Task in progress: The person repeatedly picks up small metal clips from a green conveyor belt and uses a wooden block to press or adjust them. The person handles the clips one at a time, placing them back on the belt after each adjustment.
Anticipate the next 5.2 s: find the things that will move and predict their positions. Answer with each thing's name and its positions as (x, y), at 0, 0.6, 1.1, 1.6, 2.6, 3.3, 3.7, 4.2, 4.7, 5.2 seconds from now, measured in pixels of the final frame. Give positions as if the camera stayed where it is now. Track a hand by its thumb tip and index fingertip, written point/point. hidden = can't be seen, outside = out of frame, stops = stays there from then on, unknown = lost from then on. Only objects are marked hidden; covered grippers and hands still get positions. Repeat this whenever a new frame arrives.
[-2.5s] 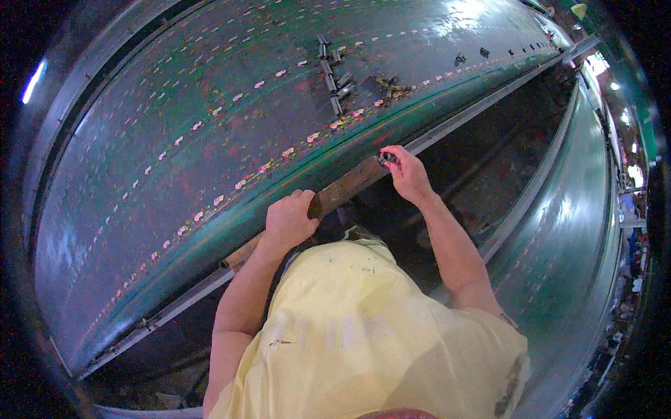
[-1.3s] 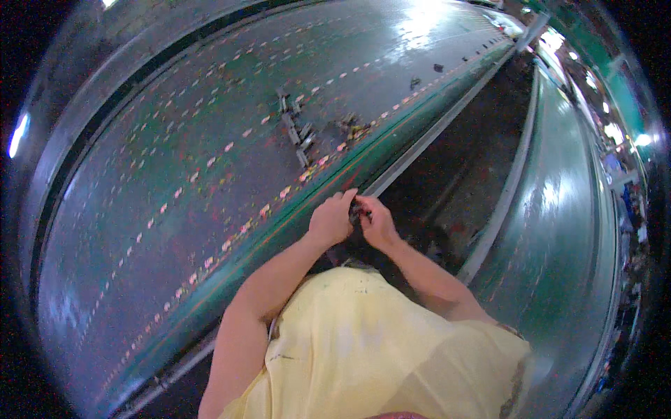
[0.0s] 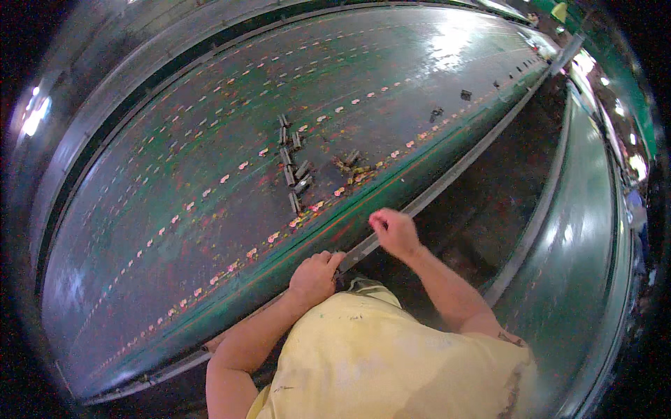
Y-shaped socket wrench: (351, 171) (350, 184) (363, 286) (355, 285) (361, 289) (362, 287) (400, 274) (374, 272) (366, 268) (358, 309)
left hand: (334, 275)/(340, 258) (330, 270)/(330, 260) (331, 264)/(333, 253) (332, 265)/(333, 252) (336, 269)/(338, 261) (327, 269)/(331, 239) (327, 285)/(333, 259) (453, 398)/(465, 389) (415, 409)/(452, 397) (414, 411)/(461, 381)
right hand: (371, 224)/(370, 220) (354, 191)/(350, 180) (365, 286)/(359, 273) (355, 282)/(352, 273) (351, 280)/(352, 289) (356, 275)/(353, 290) (386, 271)/(384, 279) (353, 271)/(354, 262) (349, 267)/(350, 258) (342, 303)/(335, 292)

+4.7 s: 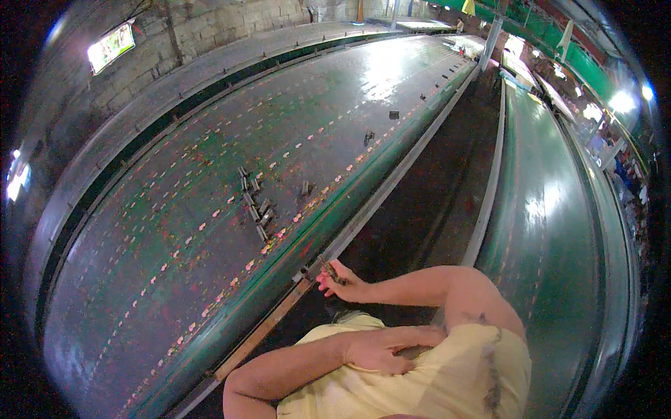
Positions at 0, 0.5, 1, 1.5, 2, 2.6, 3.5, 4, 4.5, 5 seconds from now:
Y-shaped socket wrench: (333, 274) (331, 303) (356, 288) (361, 295) (355, 300) (363, 302) (354, 310) (341, 312) (348, 306) (340, 293)
left hand: (408, 371)/(443, 350) (410, 376)/(446, 334) (406, 374)/(440, 352) (414, 387)/(435, 358) (425, 337)/(431, 330) (451, 358)/(457, 348) (433, 380)/(455, 351) (432, 377)/(444, 361) (367, 355)/(373, 335) (280, 325)/(274, 305)
right hand: (321, 280)/(320, 273) (320, 307)/(310, 298) (359, 286)/(346, 281) (364, 292)/(356, 288) (359, 293)/(353, 290) (362, 298)/(354, 295) (357, 307)/(349, 305) (356, 313)/(344, 312) (358, 308)/(350, 305) (333, 296)/(330, 285)

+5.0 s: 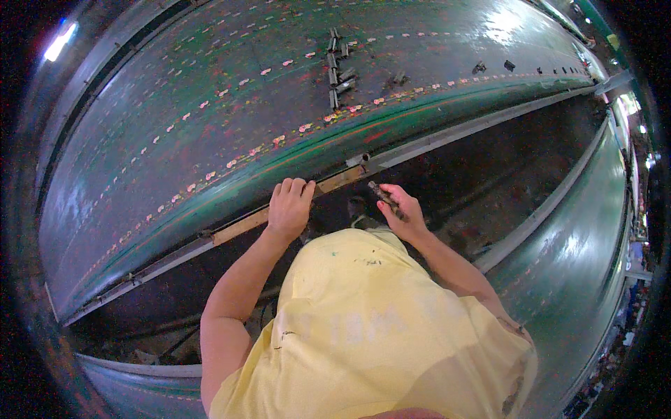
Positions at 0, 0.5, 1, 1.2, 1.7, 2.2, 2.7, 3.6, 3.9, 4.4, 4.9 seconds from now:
long wooden block: (287, 203) (291, 187) (284, 193) (284, 194) (283, 194) (280, 171) (251, 179) (285, 157) (354, 131) (434, 136) (420, 137)
Y-shaped socket wrench: (388, 201) (413, 197) (413, 202) (414, 186) (384, 179) (417, 142) (419, 63) (410, 63) stops
small metal clip: (399, 80) (399, 80) (399, 80) (399, 80) (399, 80) (399, 80) (399, 80) (434, 113) (464, 118) (501, 122) (490, 116)
left hand: (308, 205)/(312, 181) (311, 185)/(304, 160) (316, 194)/(306, 172) (316, 197)/(305, 179) (315, 196)/(305, 179) (298, 185)/(286, 158) (271, 194)/(251, 166) (307, 164)/(293, 138) (379, 135)/(368, 112) (449, 144)/(444, 127) (435, 145)/(428, 127)
right hand: (379, 201)/(381, 188) (399, 197)/(397, 183) (400, 203)/(396, 195) (402, 188)/(401, 187) (367, 182)/(367, 185) (409, 151)/(407, 141) (422, 81)/(413, 67) (421, 125)/(426, 116) (450, 129)/(455, 120) (491, 132)/(492, 123) (478, 126)/(479, 115)

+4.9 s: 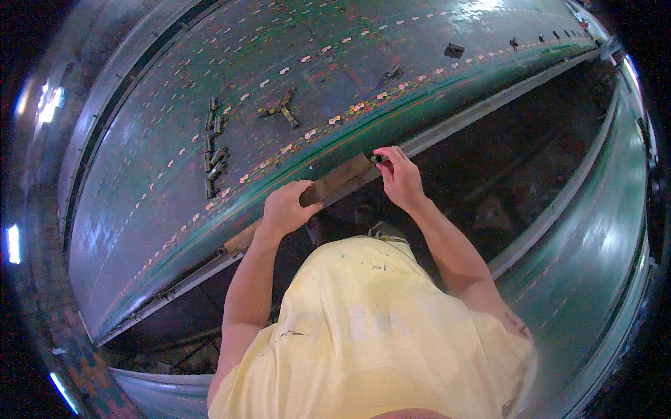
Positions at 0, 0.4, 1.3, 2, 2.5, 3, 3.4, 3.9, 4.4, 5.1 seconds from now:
Y-shaped socket wrench: (283, 109) (283, 109) (283, 109) (283, 109) (283, 107) (345, 100) (403, 189) (383, 190) (393, 192) (386, 189)
left hand: (319, 206)/(311, 184) (320, 205)/(313, 185) (367, 173)/(376, 157) (379, 164)/(380, 157) (388, 159)/(393, 149) (384, 166)/(385, 160) (377, 163)/(378, 157) (371, 159)/(373, 152) (368, 166)/(372, 157) (365, 164)/(372, 155)
right hand: (380, 166)/(378, 152) (379, 167)/(375, 153) (374, 175)/(381, 168) (394, 131)/(394, 123) (289, 116)/(287, 93) (341, 106)/(341, 90) (403, 187)/(404, 172) (382, 190)/(385, 180) (386, 181)/(381, 192) (386, 187)/(391, 185)

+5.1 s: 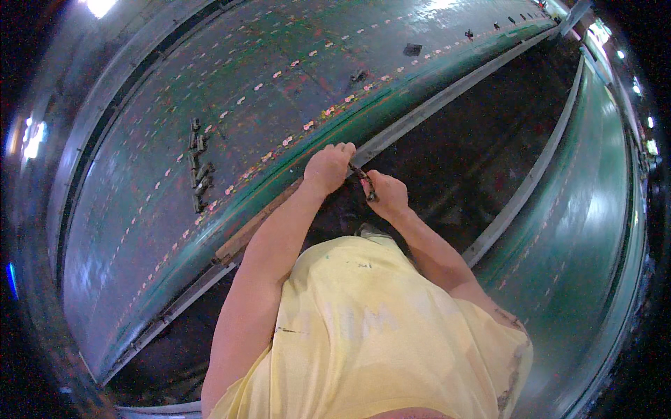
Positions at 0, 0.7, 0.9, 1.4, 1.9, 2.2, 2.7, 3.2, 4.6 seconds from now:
long wooden block: (278, 207) (278, 209) (278, 207) (276, 207) (279, 205) (280, 207) (282, 200) (283, 199) (195, 224)
Y-shaped socket wrench: (365, 182) (370, 187) (368, 186) (361, 183) (365, 189) (367, 194) (384, 192) (401, 164) (377, 169)
left hand: (342, 163)/(348, 153) (345, 164)/(348, 156) (344, 164)/(348, 154) (342, 165)/(350, 154) (344, 167)/(350, 157) (344, 167)/(348, 159) (340, 172)/(329, 159) (342, 175)/(331, 166) (196, 217)/(186, 227)
right hand: (365, 182)/(370, 180) (362, 181)/(360, 188) (364, 177)/(359, 185) (361, 185)/(368, 184) (356, 187)/(362, 185) (362, 182)/(360, 192) (374, 191)/(371, 200) (387, 152)/(386, 155) (367, 170)/(366, 167)

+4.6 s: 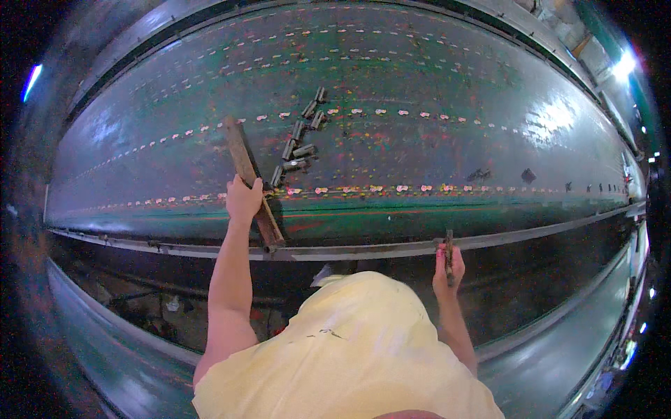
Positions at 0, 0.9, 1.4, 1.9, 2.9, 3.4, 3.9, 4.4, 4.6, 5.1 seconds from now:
long wooden block: (252, 183) (403, 136) (477, 147) (477, 147) (477, 147) (477, 147) (466, 146) (449, 139) (447, 141) (496, 145)
Y-shaped socket wrench: (449, 257) (502, 245) (525, 237) (527, 234) (524, 232) (522, 237) (523, 250) (536, 233) (547, 227) (550, 224)
pile of metal clips: (299, 139) (422, 126) (489, 140) (489, 140) (489, 140) (489, 140) (489, 140) (489, 140) (489, 140) (520, 152)
left hand: (258, 178)/(240, 178) (409, 136)/(390, 125) (622, 174)/(625, 139) unknown
right hand: (440, 250)/(441, 247) (496, 238)/(495, 234) (518, 231)/(519, 226) (520, 227)/(521, 225) (517, 222)/(518, 218) (514, 231)/(516, 227) (516, 242)/(518, 239) (529, 226)/(530, 222) (540, 219)/(541, 215) (543, 218)/(545, 213)

